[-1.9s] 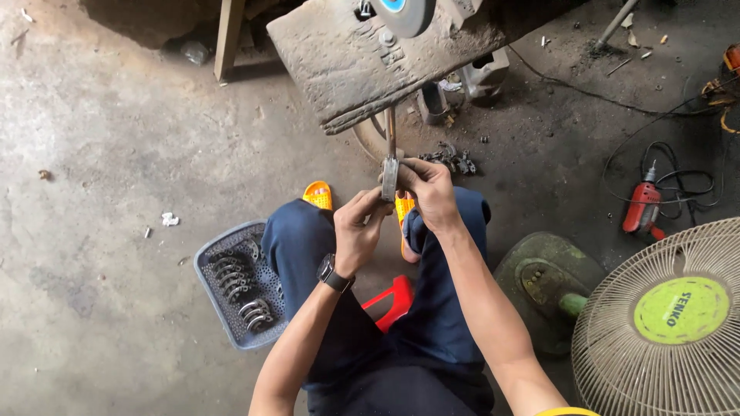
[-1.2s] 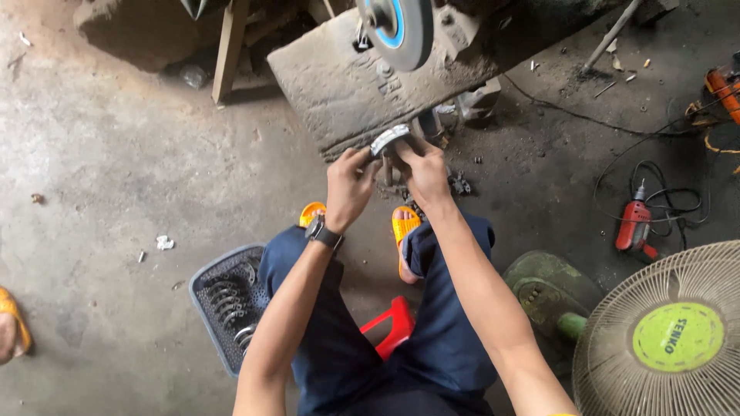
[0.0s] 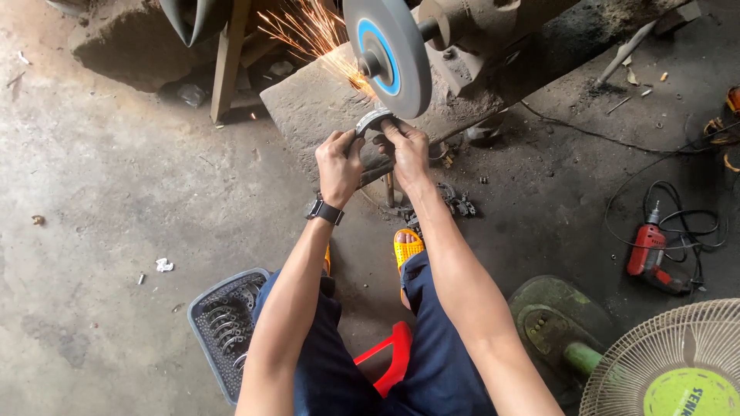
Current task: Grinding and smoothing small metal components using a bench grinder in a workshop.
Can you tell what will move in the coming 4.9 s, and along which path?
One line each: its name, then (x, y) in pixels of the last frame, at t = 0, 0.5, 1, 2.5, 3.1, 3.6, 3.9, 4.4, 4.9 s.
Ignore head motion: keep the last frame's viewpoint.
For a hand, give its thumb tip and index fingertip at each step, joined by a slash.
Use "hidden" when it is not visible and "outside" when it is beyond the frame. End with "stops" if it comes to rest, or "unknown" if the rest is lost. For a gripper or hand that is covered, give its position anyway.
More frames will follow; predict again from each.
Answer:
curved metal brake shoe: (372, 119) (355, 131) (373, 158) (203, 326) (211, 309) hidden hidden hidden hidden
left hand: (361, 140)/(362, 141) (340, 148)/(343, 143) (365, 183)/(367, 171) (216, 322)/(217, 326) (215, 302)/(214, 305) (203, 311)/(203, 311) (257, 338)/(254, 330) (307, 348)/(301, 334) (282, 327)/(272, 325)
right hand: (384, 121)/(381, 120) (367, 133)/(364, 128) (378, 156)/(377, 150) (405, 219)/(405, 219) (379, 226)/(380, 222) (389, 221)/(387, 216) (462, 216)/(461, 212) (475, 270)/(477, 269) (436, 233)/(445, 234)

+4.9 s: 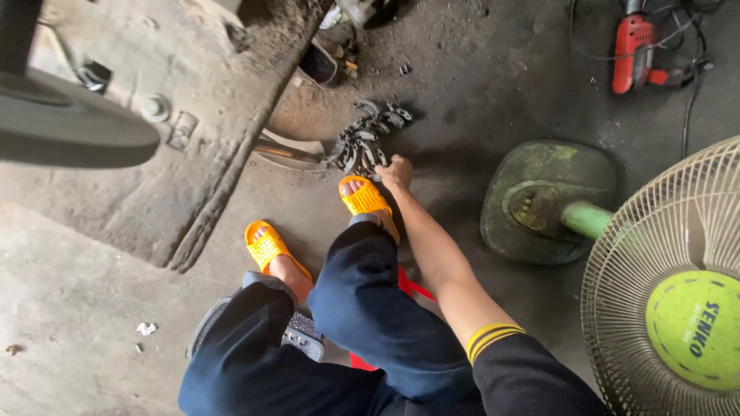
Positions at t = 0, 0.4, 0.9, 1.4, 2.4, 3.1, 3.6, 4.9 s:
curved metal brake shoe: (379, 170) (419, 165) (227, 202) (137, 188) (101, 189) (103, 185) (103, 187) (92, 194)
left hand: (264, 365)/(255, 366) (140, 367)/(146, 348) (229, 229)/(230, 228) (117, 219)/(123, 217) (96, 215)/(105, 221) (92, 207)/(102, 214) (97, 203)/(105, 208) (99, 217)/(99, 219)
right hand: (378, 169)/(390, 162) (417, 175)/(420, 173) (234, 229)/(222, 195) (152, 178)/(158, 165) (116, 169)/(127, 160) (122, 163)/(131, 156) (111, 169)/(123, 162) (111, 177)/(120, 170)

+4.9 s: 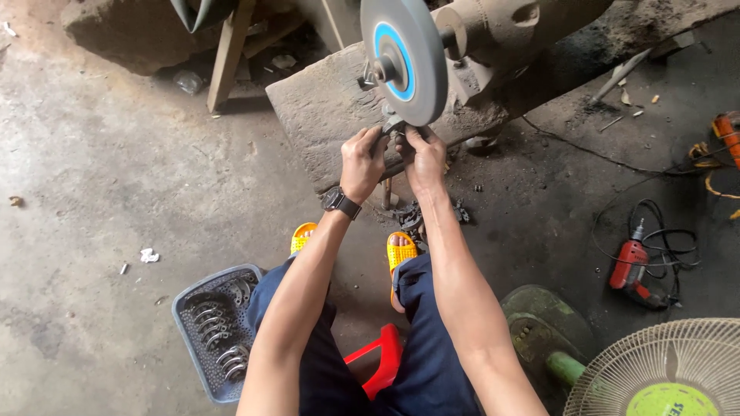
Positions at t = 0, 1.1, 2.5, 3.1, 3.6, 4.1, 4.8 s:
left hand: (386, 135)/(386, 136) (383, 147)/(384, 152) (378, 147)/(379, 147) (376, 140)/(377, 142) (383, 136)/(384, 134) (388, 132)/(388, 134) (380, 141)/(378, 141)

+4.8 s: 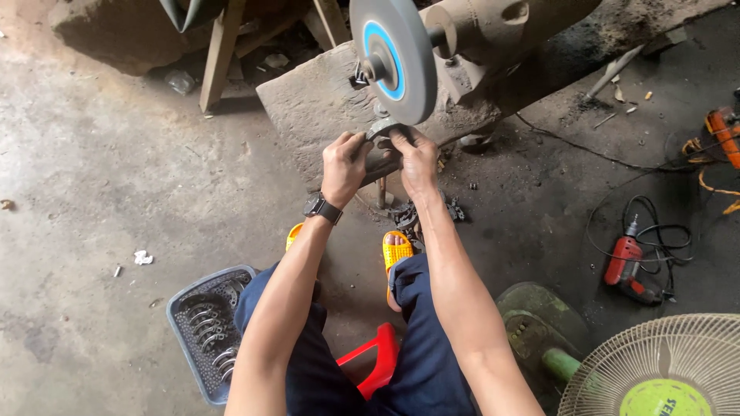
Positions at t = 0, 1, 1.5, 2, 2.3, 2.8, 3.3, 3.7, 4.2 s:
curved metal brake shoe: (382, 126) (368, 120) (382, 125) (382, 122) (369, 123) (377, 124) (372, 131) (399, 128) (401, 130)
left hand: (371, 142)/(369, 143) (357, 142)/(358, 141) (376, 144)/(376, 144) (373, 140)/(373, 140) (356, 144)/(355, 142) (369, 142)/(369, 142) (357, 145)/(357, 142) (393, 132)/(391, 139) (392, 126)/(395, 126)
right hand: (392, 129)/(391, 128) (377, 123)/(374, 122) (397, 123)/(394, 124) (396, 121)/(392, 123) (379, 125)/(377, 124) (391, 123)/(388, 125) (380, 132)/(378, 126) (417, 128)/(418, 127) (418, 121)/(419, 121)

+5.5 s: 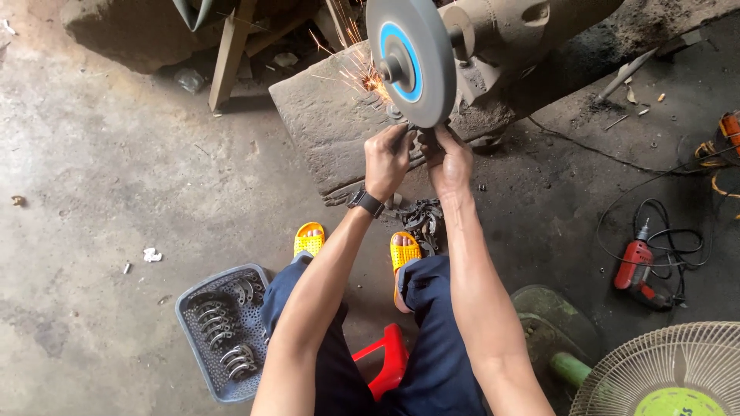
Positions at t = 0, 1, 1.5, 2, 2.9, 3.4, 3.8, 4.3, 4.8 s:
curved metal brake shoe: (421, 132) (404, 125) (388, 130) (391, 131) (409, 130) (394, 133) (413, 133) (403, 134) (405, 145)
left hand: (412, 131)/(411, 131) (397, 129)/(398, 132) (369, 142)/(372, 137) (374, 144)/(374, 138) (402, 143)/(404, 142) (386, 156)/(390, 159) (398, 138)/(402, 134) (388, 150)/(390, 144) (391, 165)/(392, 164)
right hand: (437, 125)/(436, 124) (422, 125)/(419, 125) (397, 135)/(397, 129) (400, 135)/(401, 128) (432, 126)/(424, 129) (410, 131)/(405, 133) (423, 134)/(420, 131) (413, 136)/(411, 132) (415, 145)/(412, 142)

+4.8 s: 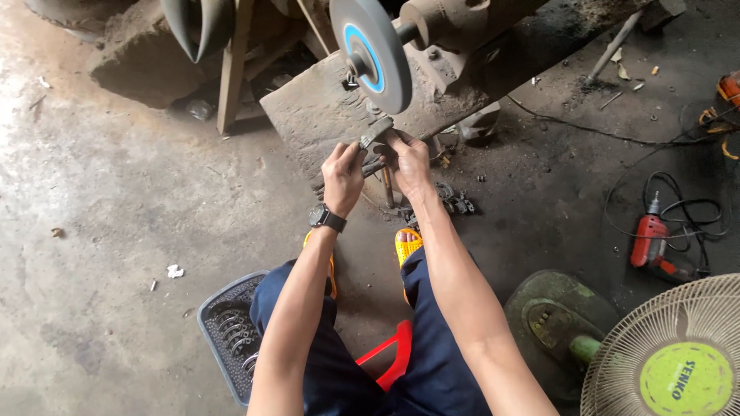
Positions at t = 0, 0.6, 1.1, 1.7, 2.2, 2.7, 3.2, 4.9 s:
curved metal brake shoe: (376, 132) (375, 118) (370, 156) (252, 260) (195, 376) (208, 321) (211, 319) hidden
left hand: (363, 149)/(364, 149) (369, 133)/(372, 138) (365, 175)/(363, 172) (267, 289)/(264, 278) (209, 369)/(207, 373) (218, 316)/(219, 321) (221, 315)/(220, 317) unknown
right hand: (387, 132)/(385, 130) (390, 116)/(389, 118) (374, 148)/(374, 147) (372, 215)/(373, 214) (407, 212)/(405, 210) (389, 217)/(389, 214) (352, 227)/(356, 224) (439, 243)/(443, 246)

